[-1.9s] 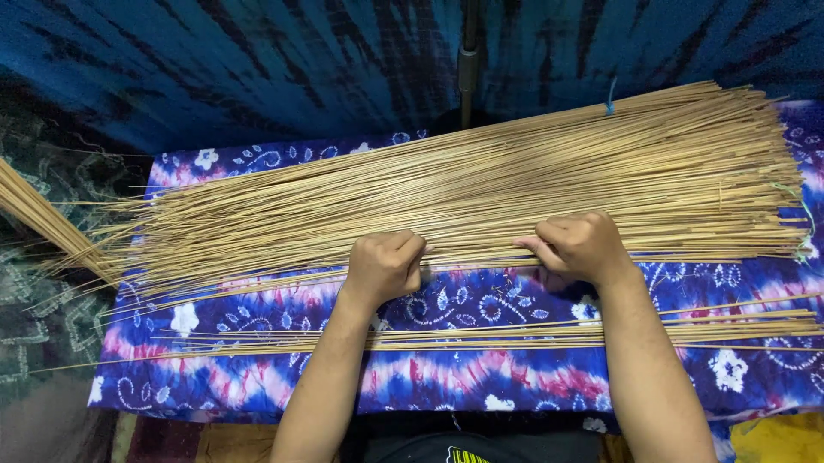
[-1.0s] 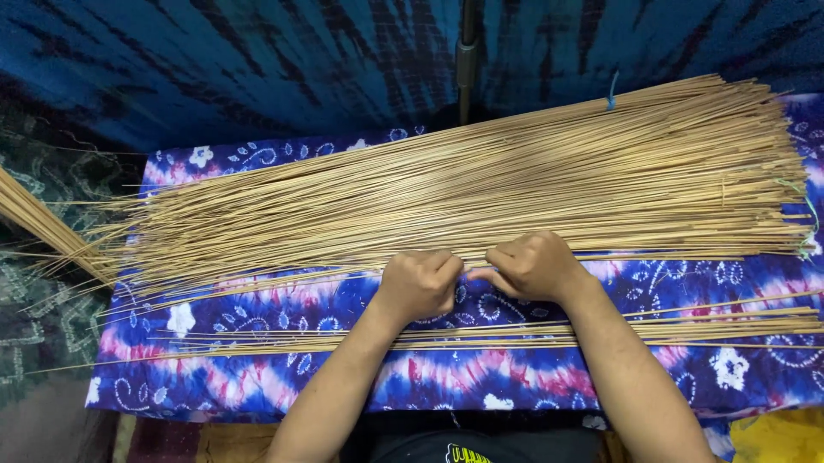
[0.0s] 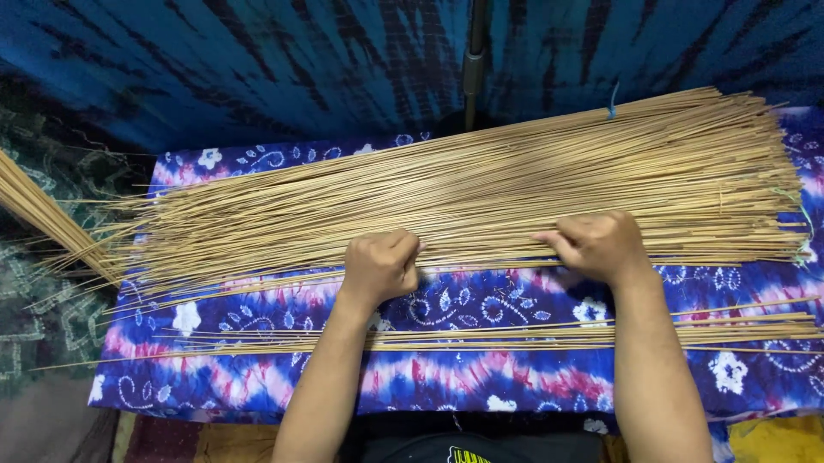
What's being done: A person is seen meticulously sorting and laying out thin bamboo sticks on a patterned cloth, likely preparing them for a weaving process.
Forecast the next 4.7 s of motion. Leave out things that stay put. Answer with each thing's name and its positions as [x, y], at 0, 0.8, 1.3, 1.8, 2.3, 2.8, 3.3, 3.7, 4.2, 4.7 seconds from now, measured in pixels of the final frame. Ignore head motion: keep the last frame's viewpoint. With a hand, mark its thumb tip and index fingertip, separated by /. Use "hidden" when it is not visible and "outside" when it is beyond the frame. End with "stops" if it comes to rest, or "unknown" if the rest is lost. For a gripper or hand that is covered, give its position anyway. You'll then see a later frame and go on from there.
thin bamboo stick: [469, 240] [479, 270] [473, 256] [473, 242] [476, 261] [480, 263] [474, 241] [472, 273] [471, 227] [472, 252]
left hand: [406, 250]/[406, 259] [448, 280]/[454, 283] [439, 268]/[439, 272] [442, 254]/[441, 256] [441, 271]/[442, 274] [449, 274]/[453, 278] [425, 255]/[426, 260] [458, 284]/[457, 290] [409, 241]/[413, 241] [424, 258]/[424, 266]
right hand: [540, 232]/[576, 246] [486, 277]/[515, 276] [499, 258]/[525, 266] [501, 242]/[522, 251] [504, 258]/[527, 267] [504, 264]/[519, 274] [525, 243]/[546, 253] [477, 293]/[492, 289] [538, 229]/[548, 235] [513, 255]/[531, 264]

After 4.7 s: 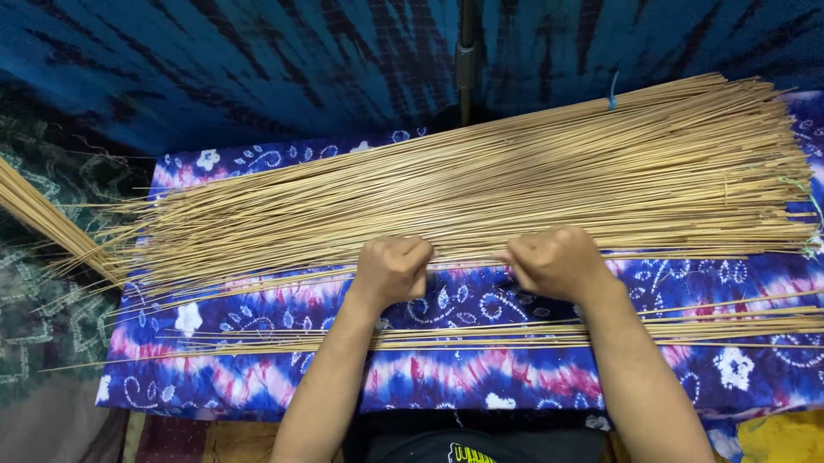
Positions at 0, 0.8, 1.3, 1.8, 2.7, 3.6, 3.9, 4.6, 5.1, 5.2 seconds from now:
thin bamboo stick: [469, 251] [468, 270] [467, 250] [464, 237] [465, 255] [465, 264] [463, 235] [467, 258] [464, 261] [463, 251]
left hand: [420, 258]/[420, 266] [443, 280]/[445, 289] [430, 257]/[431, 264] [431, 248]/[428, 254] [447, 263]/[441, 268] [436, 271]/[421, 282] [403, 243]/[389, 258] [441, 262]/[431, 273] [420, 264]/[410, 278] [402, 256]/[395, 267]
right hand: [510, 253]/[528, 262] [486, 278]/[494, 288] [501, 250]/[512, 256] [494, 244]/[507, 254] [484, 259]/[498, 271] [494, 264]/[508, 274] [524, 233]/[536, 241] [492, 259]/[506, 271] [497, 262]/[508, 273] [510, 252]/[520, 260]

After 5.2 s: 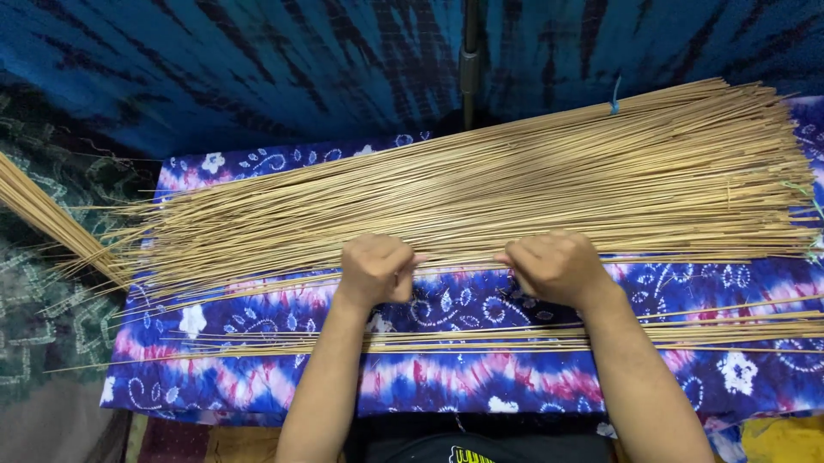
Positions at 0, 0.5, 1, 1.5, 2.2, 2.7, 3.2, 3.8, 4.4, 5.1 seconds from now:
thin bamboo stick: [466, 255] [463, 251] [464, 237] [472, 280] [468, 247] [471, 261] [467, 251] [471, 270] [471, 255] [467, 241]
left hand: [406, 259]/[398, 270] [435, 254]/[428, 264] [411, 241]/[407, 251] [440, 284]/[436, 299] [420, 259]/[420, 266] [441, 272]/[442, 275] [445, 265]/[443, 268] [432, 277]/[426, 291] [443, 264]/[440, 272] [441, 253]/[437, 260]
right hand: [513, 256]/[523, 264] [494, 254]/[506, 261] [505, 239]/[528, 252] [489, 278]/[511, 285] [511, 248]/[520, 253] [491, 262]/[501, 268] [486, 254]/[497, 262] [504, 266]/[537, 274] [504, 251]/[532, 264] [497, 245]/[504, 248]

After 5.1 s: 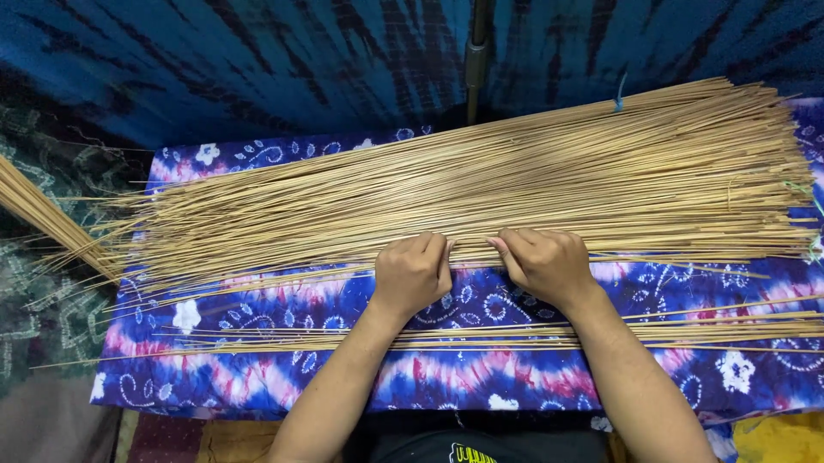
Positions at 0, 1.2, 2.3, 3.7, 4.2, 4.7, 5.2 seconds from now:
thin bamboo stick: [470, 238] [470, 249] [480, 270] [473, 250] [473, 240] [479, 264] [476, 258]
left hand: [443, 249]/[439, 257] [449, 267]/[452, 264] [457, 281]/[459, 285] [450, 266]/[452, 265] [444, 253]/[442, 258] [451, 279]/[457, 278] [449, 278]/[452, 275]
right hand: [500, 242]/[507, 246] [487, 253]/[503, 262] [492, 272]/[515, 283] [490, 251]/[500, 258] [499, 242]/[513, 252] [496, 264]/[509, 275] [491, 259]/[504, 267]

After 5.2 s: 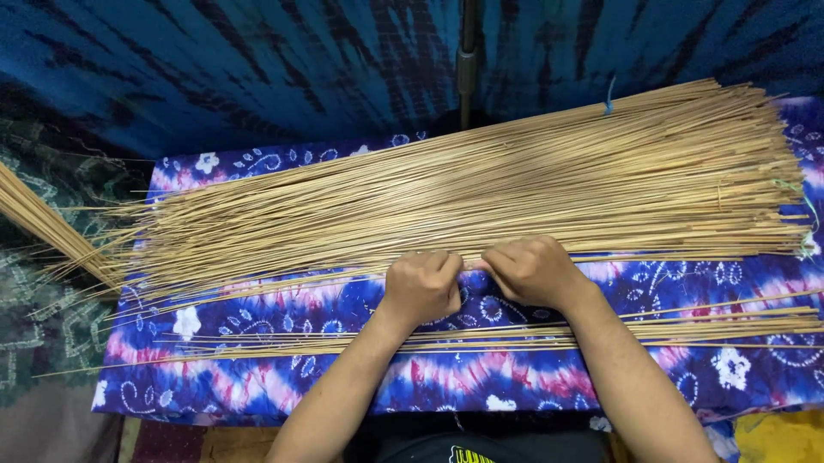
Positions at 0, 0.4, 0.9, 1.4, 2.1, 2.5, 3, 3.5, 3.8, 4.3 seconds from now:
thin bamboo stick: [471, 260] [470, 242] [480, 272] [483, 273] [481, 234] [472, 269] [470, 320] [476, 323] [476, 320] hidden
left hand: [445, 279]/[448, 277] [440, 256]/[436, 261] [457, 290]/[461, 286] [468, 298]/[473, 292] [426, 259]/[431, 255] [333, 289]/[333, 298] [322, 348]/[331, 332] [341, 349]/[350, 333] [331, 342]/[355, 325] [357, 349]/[363, 330]
right hand: [486, 260]/[499, 267] [498, 240]/[518, 249] [488, 276]/[508, 279] [484, 292]/[504, 287] [546, 232]/[555, 234] [609, 259]/[608, 258] [635, 303]/[611, 298] [655, 317]/[627, 303] [648, 318]/[620, 304] [610, 328]/[604, 316]

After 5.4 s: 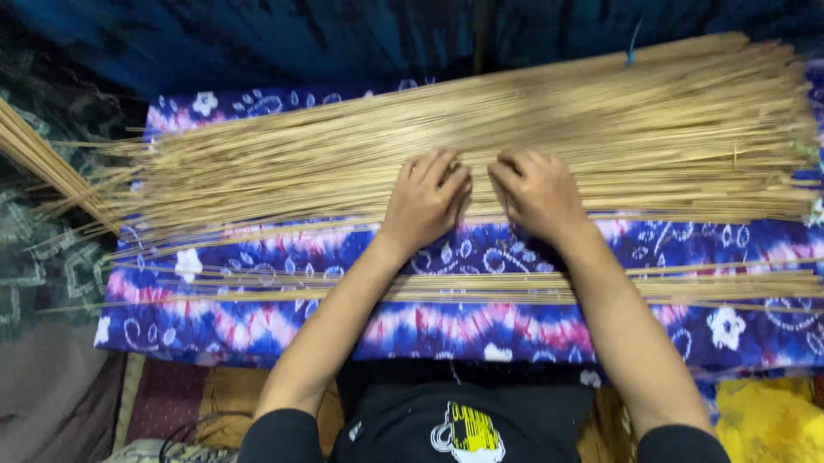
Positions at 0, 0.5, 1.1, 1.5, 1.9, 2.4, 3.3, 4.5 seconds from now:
thin bamboo stick: hidden hidden [478, 158] [471, 147] [461, 126] [464, 199] [455, 169] [455, 218]
left hand: [470, 187]/[470, 170] [458, 187]/[465, 179] [423, 179]/[444, 162] [385, 176]/[405, 155] [332, 162]/[355, 138] [413, 211]/[447, 197] [399, 188]/[423, 175] [458, 228]/[486, 213]
right hand: [494, 181]/[491, 170] [505, 182]/[496, 175] [548, 181]/[524, 161] [604, 143]/[588, 140] [622, 128]/[626, 136] [526, 191]/[533, 192] [551, 163]/[551, 163] [492, 222]/[500, 222]

